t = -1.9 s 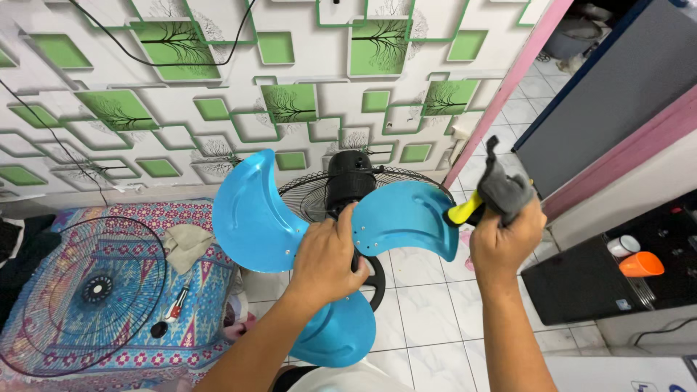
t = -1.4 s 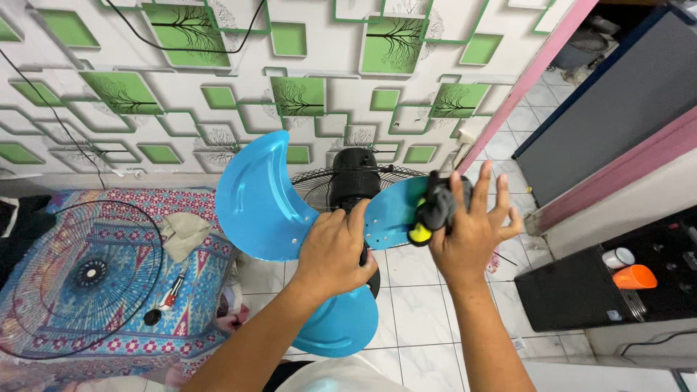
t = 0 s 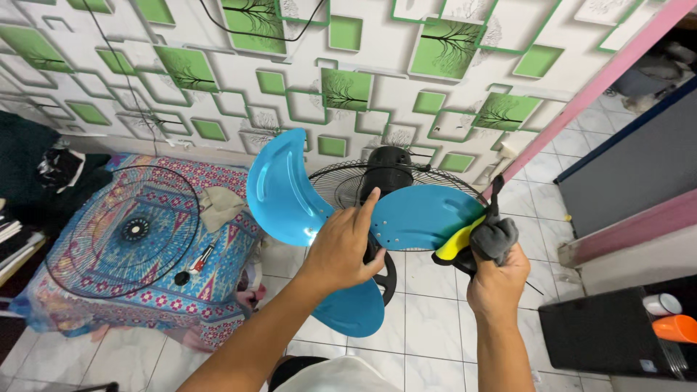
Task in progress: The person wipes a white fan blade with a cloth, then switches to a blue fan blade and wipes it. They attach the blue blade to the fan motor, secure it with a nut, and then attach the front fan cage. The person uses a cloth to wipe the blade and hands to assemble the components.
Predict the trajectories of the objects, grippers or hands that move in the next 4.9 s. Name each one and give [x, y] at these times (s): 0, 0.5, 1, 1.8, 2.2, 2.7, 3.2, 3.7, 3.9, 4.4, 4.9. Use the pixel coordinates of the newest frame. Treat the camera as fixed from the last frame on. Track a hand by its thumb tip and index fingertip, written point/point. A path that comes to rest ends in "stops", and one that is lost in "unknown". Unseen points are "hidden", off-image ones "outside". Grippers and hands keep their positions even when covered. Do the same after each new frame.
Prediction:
blue three-blade fan propeller: [354, 237] [295, 257] [210, 265] [154, 246] [154, 240] [194, 230] [323, 266] [386, 268] [396, 269] [395, 268] [388, 273]
gray and yellow cloth: [487, 238] [419, 253] [331, 250] [260, 226] [211, 181] stops
left hand: [382, 251]/[373, 189] [319, 270]/[278, 236] [235, 265]/[191, 250] [175, 245]/[140, 238] [175, 238]/[142, 232] [215, 229]/[182, 224] [333, 274]/[307, 256] [368, 257]/[366, 233] [367, 255]/[359, 247] [374, 284]/[369, 278] [368, 289]/[382, 263]
right hand: [475, 237]/[480, 235] [405, 249]/[408, 246] [309, 244]/[308, 229] [239, 227]/[257, 222] [223, 185]/[237, 192] [257, 261]/[240, 245] [327, 285]/[334, 267] [390, 285]/[394, 267] [398, 284]/[402, 265] [397, 284]/[401, 264] [389, 280]/[391, 259]

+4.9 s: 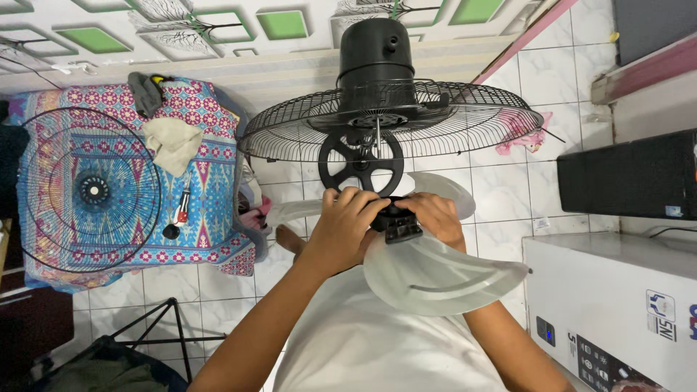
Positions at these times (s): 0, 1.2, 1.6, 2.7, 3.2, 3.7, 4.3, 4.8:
blue three-blade fan propeller: [395, 218] [378, 183] [373, 183] [378, 163] [373, 151] [376, 148] [377, 144] [378, 140]
left hand: [373, 236]/[386, 203] [352, 190]/[364, 166] [369, 190]/[369, 170] [378, 179]/[374, 159] [372, 165]/[367, 145] [373, 168]/[372, 140] stops
right hand: [399, 232]/[398, 204] [399, 194]/[392, 172] [387, 190]/[381, 169] [385, 176]/[384, 159] [379, 164]/[397, 160] [383, 169]/[396, 157] [383, 166]/[403, 160] [387, 164]/[403, 155]

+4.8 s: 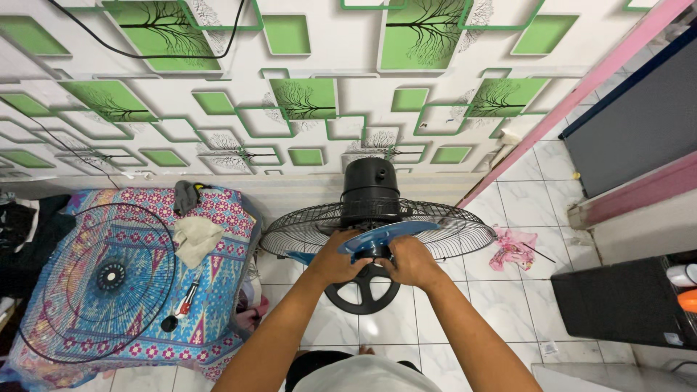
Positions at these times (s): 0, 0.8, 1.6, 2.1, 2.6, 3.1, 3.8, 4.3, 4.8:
left hand: [370, 262]/[369, 241] [372, 257]/[368, 238] [368, 262]/[363, 239] [358, 240]/[340, 194] [345, 222]/[362, 212] [340, 205]/[361, 195] [340, 205]/[361, 194] [352, 197]/[360, 193] [357, 270]/[347, 266]
right hand: [380, 263]/[394, 256] [378, 259]/[391, 252] [380, 256]/[388, 247] [377, 258]/[392, 247] [374, 254]/[388, 246] [377, 259]/[386, 245] [384, 253]/[383, 238] [383, 271]/[393, 264] [382, 246]/[382, 234]

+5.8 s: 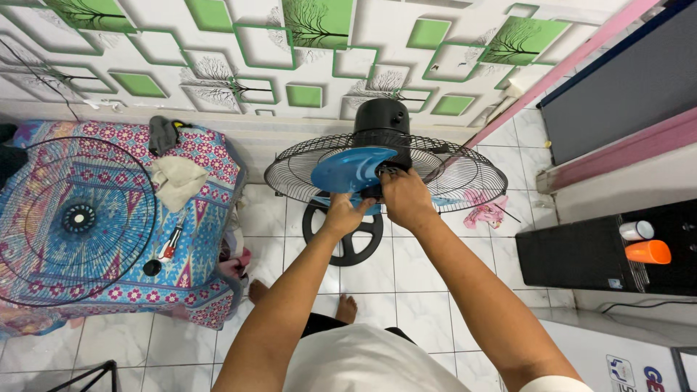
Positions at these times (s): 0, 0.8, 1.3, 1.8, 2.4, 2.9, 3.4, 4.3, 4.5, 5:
left hand: [375, 201]/[365, 179] [376, 201]/[369, 179] [375, 201]/[366, 177] [373, 202]/[366, 178] [375, 203]/[369, 183] [373, 203]/[369, 187] [375, 205]/[369, 190] [376, 206]/[374, 187] stops
right hand: [384, 199]/[386, 179] [380, 203]/[386, 178] [380, 204]/[386, 182] [378, 206]/[388, 185] [376, 206]/[395, 198] [376, 205]/[392, 196] [375, 210]/[393, 200] [373, 210]/[385, 196] stops

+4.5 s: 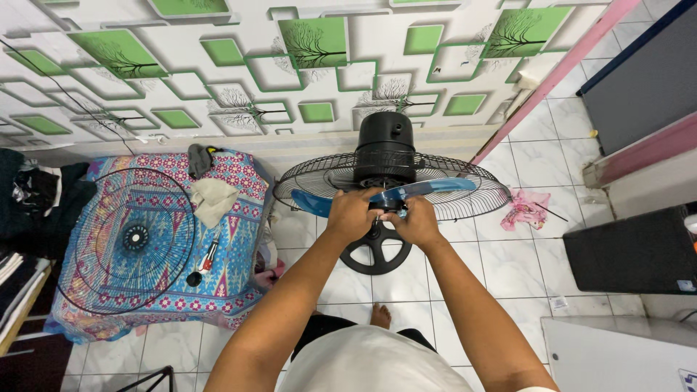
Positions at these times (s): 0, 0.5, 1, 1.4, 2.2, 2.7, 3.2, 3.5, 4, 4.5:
left hand: [383, 212]/[383, 193] [382, 211]/[381, 197] [381, 206]/[380, 189] [381, 202]/[378, 187] [355, 210]/[350, 195] [374, 160]/[375, 121] [353, 152]/[366, 141] [353, 150]/[365, 140] [357, 152]/[365, 145] [357, 152]/[364, 146]

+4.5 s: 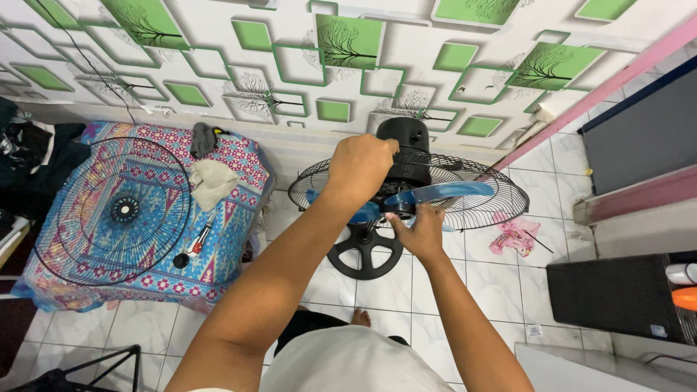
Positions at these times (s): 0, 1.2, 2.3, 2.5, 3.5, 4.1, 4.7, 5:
blue three-blade fan propeller: [400, 203] [397, 206] [399, 208] [398, 207] [396, 205] [397, 207] [400, 210] [386, 218]
left hand: [383, 158]/[390, 153] [380, 158]/[387, 155] [384, 156]/[387, 155] [383, 156]/[385, 155] [383, 156]/[385, 155] [381, 157]/[384, 154] [391, 182]/[384, 145] [347, 240]/[338, 220]
right hand: [386, 216]/[403, 207] [392, 221]/[402, 209] [391, 221]/[400, 205] [392, 220]/[401, 201] [391, 219]/[401, 202] [391, 220]/[401, 202] [388, 223]/[396, 209] [381, 232]/[410, 206]

